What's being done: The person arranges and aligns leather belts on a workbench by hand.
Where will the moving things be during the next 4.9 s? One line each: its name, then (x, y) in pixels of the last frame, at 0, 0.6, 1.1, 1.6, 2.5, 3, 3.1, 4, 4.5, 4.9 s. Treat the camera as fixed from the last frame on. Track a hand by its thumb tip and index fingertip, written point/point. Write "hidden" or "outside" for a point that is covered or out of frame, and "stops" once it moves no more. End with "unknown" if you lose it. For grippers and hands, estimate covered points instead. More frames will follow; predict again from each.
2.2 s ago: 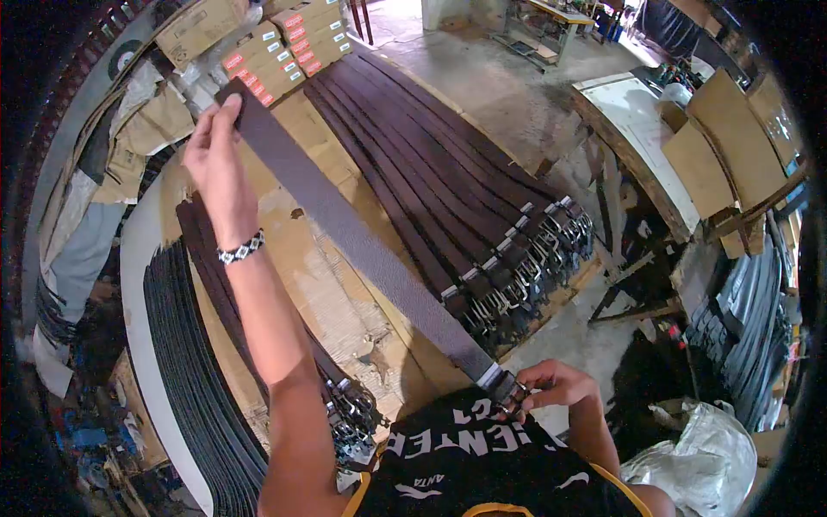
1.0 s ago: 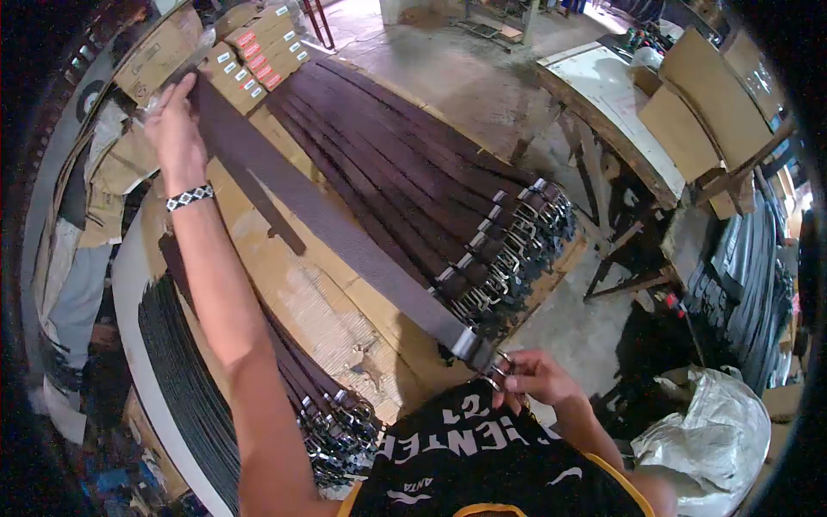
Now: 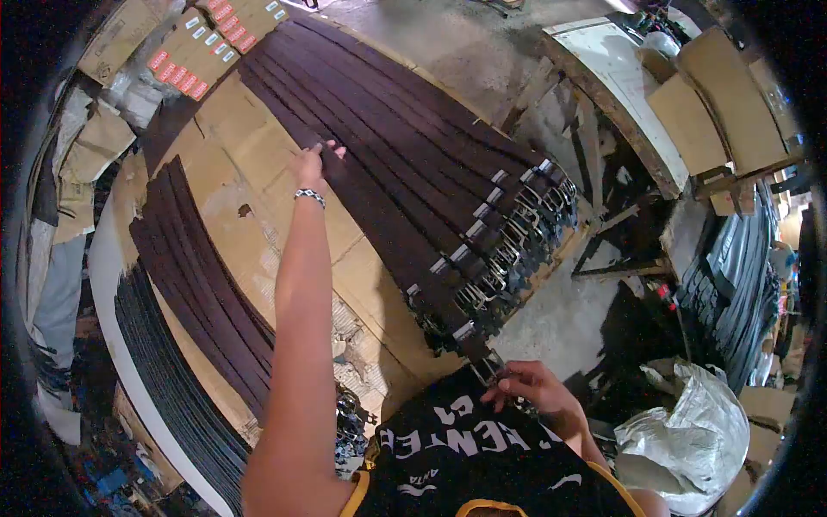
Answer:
brown leather belt with silver buckle: (342, 177) (328, 161) (339, 182) (334, 192) (341, 187) (321, 181) stops
brown leather belt with silver buckle: hidden hidden hidden hidden hidden hidden hidden (220, 328) (221, 325) (218, 289)
left hand: (318, 144)/(320, 141) (316, 142)/(315, 140) (345, 216)/(350, 233) (398, 286)/(403, 299) (400, 269)/(401, 276) (372, 318)/(365, 319) (349, 353)/(338, 356) (311, 402)/(309, 414) (308, 378)/(335, 383) (127, 271)/(143, 259)
right hand: (502, 385)/(491, 382) (479, 364)/(470, 365) (453, 339)/(443, 338) (458, 368)/(447, 366) (461, 345)/(471, 341) (472, 367)/(493, 367) (467, 375)/(488, 373) (387, 412)/(389, 396) (375, 388)/(364, 376) (467, 415)/(441, 392)

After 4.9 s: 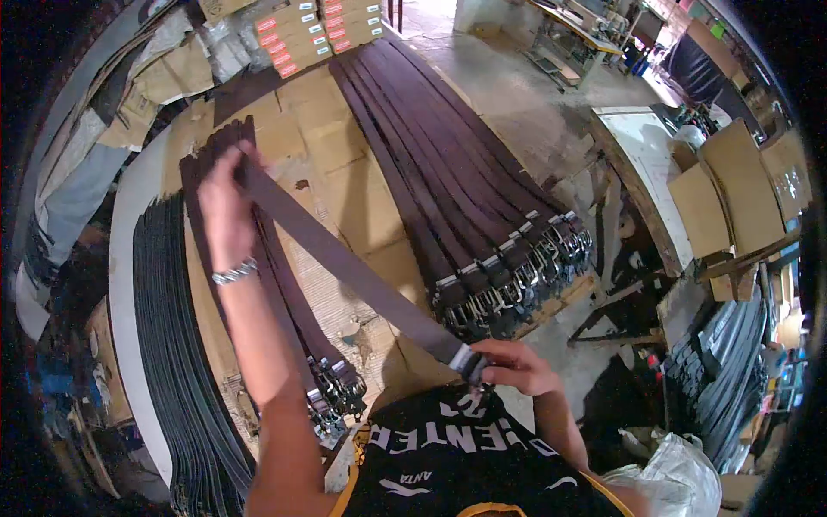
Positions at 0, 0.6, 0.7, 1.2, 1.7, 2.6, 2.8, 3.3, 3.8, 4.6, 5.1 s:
brown leather belt with silver buckle: (291, 215) (323, 137) (341, 123) (394, 184) (397, 196) (400, 193) (399, 194) (400, 191) (396, 185) stops
left hand: (232, 151)/(250, 150) (273, 12)/(276, 18) outside (386, 161)/(387, 164) (391, 178)/(383, 177) (440, 265)/(435, 278) (435, 266)/(430, 279) (439, 276)/(433, 288) (447, 276)/(430, 268) (395, 195)/(399, 203) (394, 171)/(391, 181)
right hand: (483, 375)/(464, 350) (495, 334)/(483, 312) (492, 326)/(482, 304) (496, 352)/(494, 341) (487, 314)/(483, 303) (466, 309)/(468, 287) (474, 324)/(483, 296) (467, 330)/(475, 294) (464, 329)/(478, 296) (553, 217)/(553, 204) (513, 143)/(513, 139)

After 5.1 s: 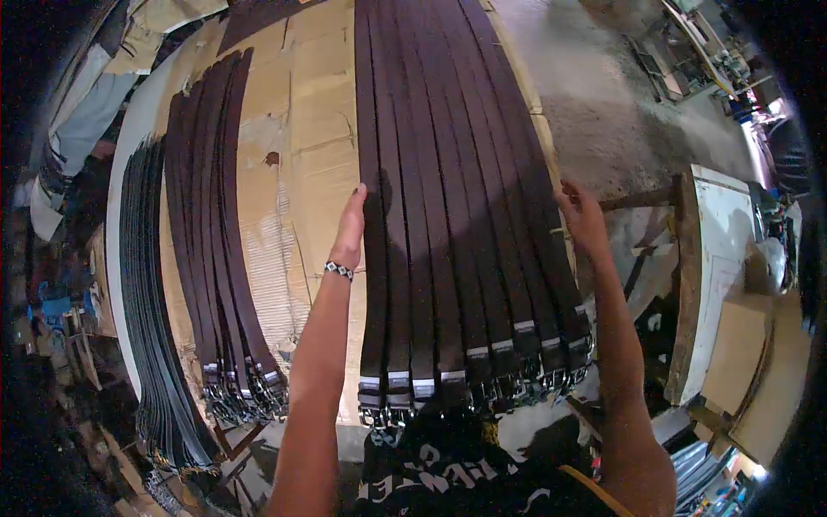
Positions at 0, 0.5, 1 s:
left hand: (363, 189)/(369, 188) (356, 106)/(377, 111) (352, 59)/(371, 70)
right hand: (559, 195)/(565, 184) (555, 141)/(552, 151) (554, 145)/(550, 151)

